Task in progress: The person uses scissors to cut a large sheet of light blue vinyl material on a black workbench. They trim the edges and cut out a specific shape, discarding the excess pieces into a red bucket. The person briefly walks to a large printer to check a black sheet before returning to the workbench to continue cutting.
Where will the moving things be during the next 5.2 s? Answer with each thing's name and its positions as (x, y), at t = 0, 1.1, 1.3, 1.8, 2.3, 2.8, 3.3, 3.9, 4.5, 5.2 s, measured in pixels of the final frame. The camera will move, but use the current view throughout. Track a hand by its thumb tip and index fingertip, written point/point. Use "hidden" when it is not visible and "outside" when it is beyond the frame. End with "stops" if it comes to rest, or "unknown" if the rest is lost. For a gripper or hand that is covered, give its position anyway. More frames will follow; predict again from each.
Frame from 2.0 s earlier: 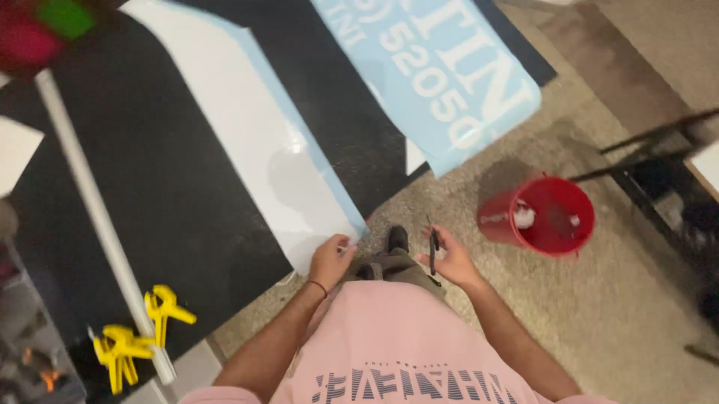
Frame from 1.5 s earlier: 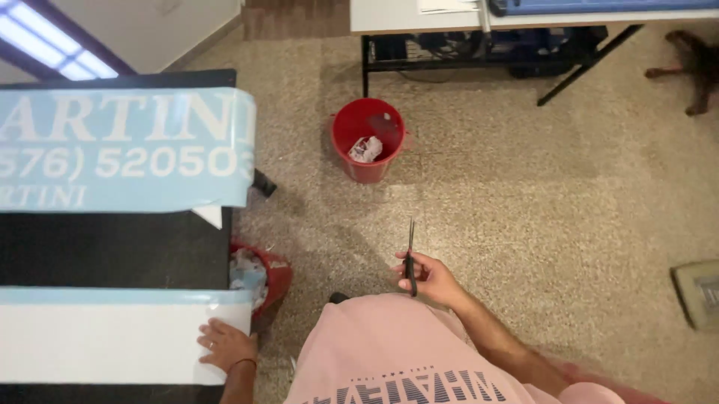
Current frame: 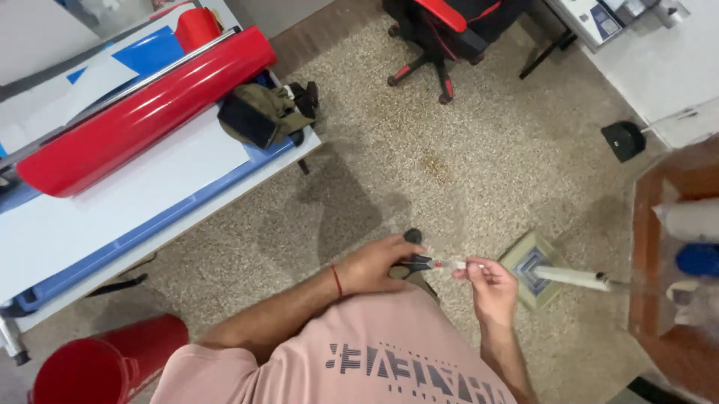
scissors with black and red handles: (430, 264) outside outside outside outside outside outside outside outside outside
left hand: (407, 287)/(423, 250) outside outside outside outside outside outside outside outside outside
right hand: (471, 264)/(471, 258) outside outside outside outside outside outside outside outside outside

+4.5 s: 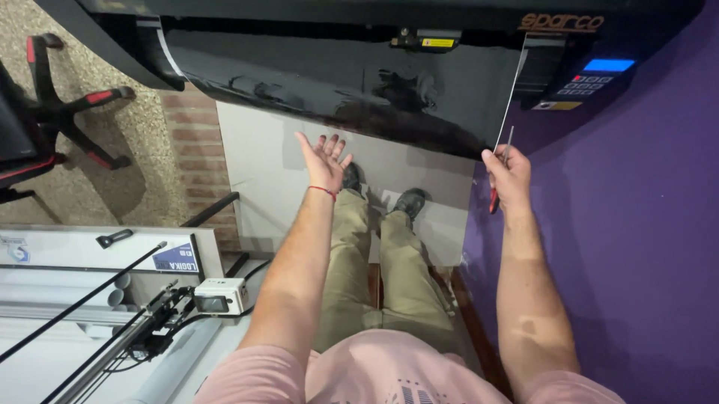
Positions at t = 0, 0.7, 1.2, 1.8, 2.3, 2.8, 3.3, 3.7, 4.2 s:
scissors with black and red handles: (502, 171) (501, 182) (500, 181) (499, 179) (500, 176) (503, 177) (498, 180) (498, 184) (495, 194)
glossy black vinyl sheet: (343, 88) (353, 92) (349, 93) (350, 94) (356, 95) (357, 98) (359, 99) (350, 101) (358, 108)
left hand: (295, 130)/(322, 136) (298, 133)/(332, 125) (294, 137)/(329, 131) (303, 141)/(325, 144) (322, 147)/(330, 148) (327, 151)/(326, 152) (317, 154)/(318, 154) (221, 156)/(231, 154) (193, 164)/(203, 158)
right hand: (484, 151)/(489, 150) (486, 164)/(489, 166) (485, 162)/(488, 164) (484, 160)/(488, 162) (485, 156)/(491, 157) (489, 157)/(493, 158) (483, 162)/(489, 164) (489, 163)/(491, 167) (500, 169)/(497, 173)

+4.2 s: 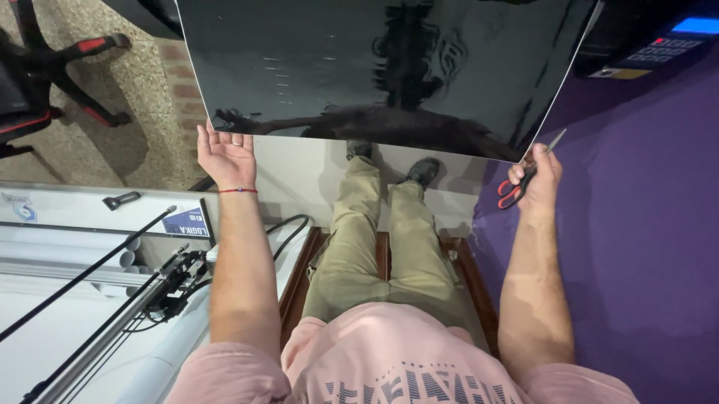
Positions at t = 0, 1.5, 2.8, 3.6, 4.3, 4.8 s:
scissors with black and red handles: (529, 172) (522, 178) (518, 178) (520, 176) (502, 126) (508, 73)
glossy black vinyl sheet: (382, 67) (379, 70) (379, 71) (379, 67) (379, 21) (379, 21)
left hand: (200, 127)/(212, 121) (213, 136)/(224, 132) (223, 130)/(230, 129) (225, 127)/(231, 127) (272, 130)/(266, 124) (295, 144)/(288, 137)
right hand: (538, 144)/(533, 148) (531, 150)/(523, 157) (526, 151)/(521, 158) (529, 149)/(520, 152) (490, 125)/(496, 103) (480, 67)/(489, 18)

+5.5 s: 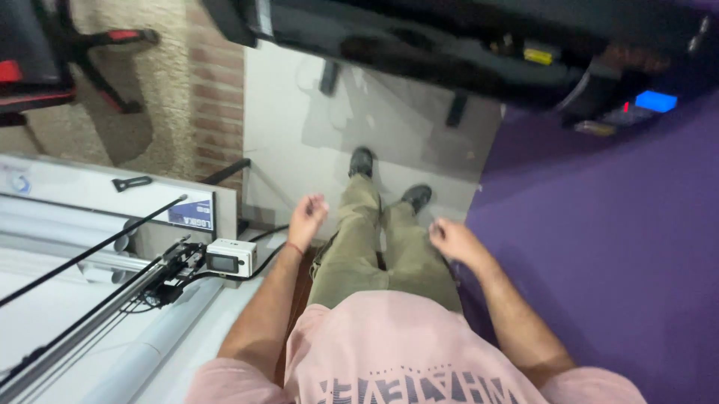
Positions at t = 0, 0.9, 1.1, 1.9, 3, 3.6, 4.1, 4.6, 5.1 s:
scissors with black and red handles: (438, 232) (152, 125) outside outside hidden hidden hidden hidden hidden
left hand: (327, 203)/(322, 196) (116, 87)/(125, 92) outside outside unknown
right hand: (429, 237)/(436, 233) (147, 133)/(151, 135) (30, 33)/(34, 34) outside unknown

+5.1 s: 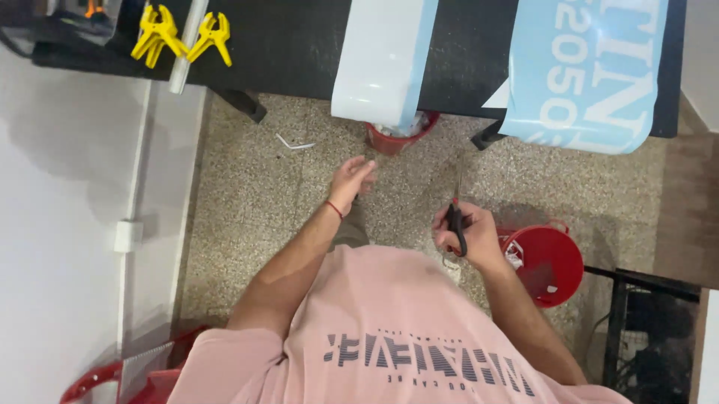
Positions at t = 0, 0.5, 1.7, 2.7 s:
scissors with black and red handles: (455, 211) (458, 125) (438, 158) (420, 154)
white vinyl strip with light blue edge: (386, 50) (392, 47) (388, 98) (387, 107)
left hand: (374, 162)/(364, 159) (386, 117)/(377, 127) (418, 122)/(408, 129) (419, 130)/(410, 134)
right hand: (428, 240)/(437, 219) (432, 147)/(433, 128) (421, 162)/(423, 165) (408, 157)/(411, 164)

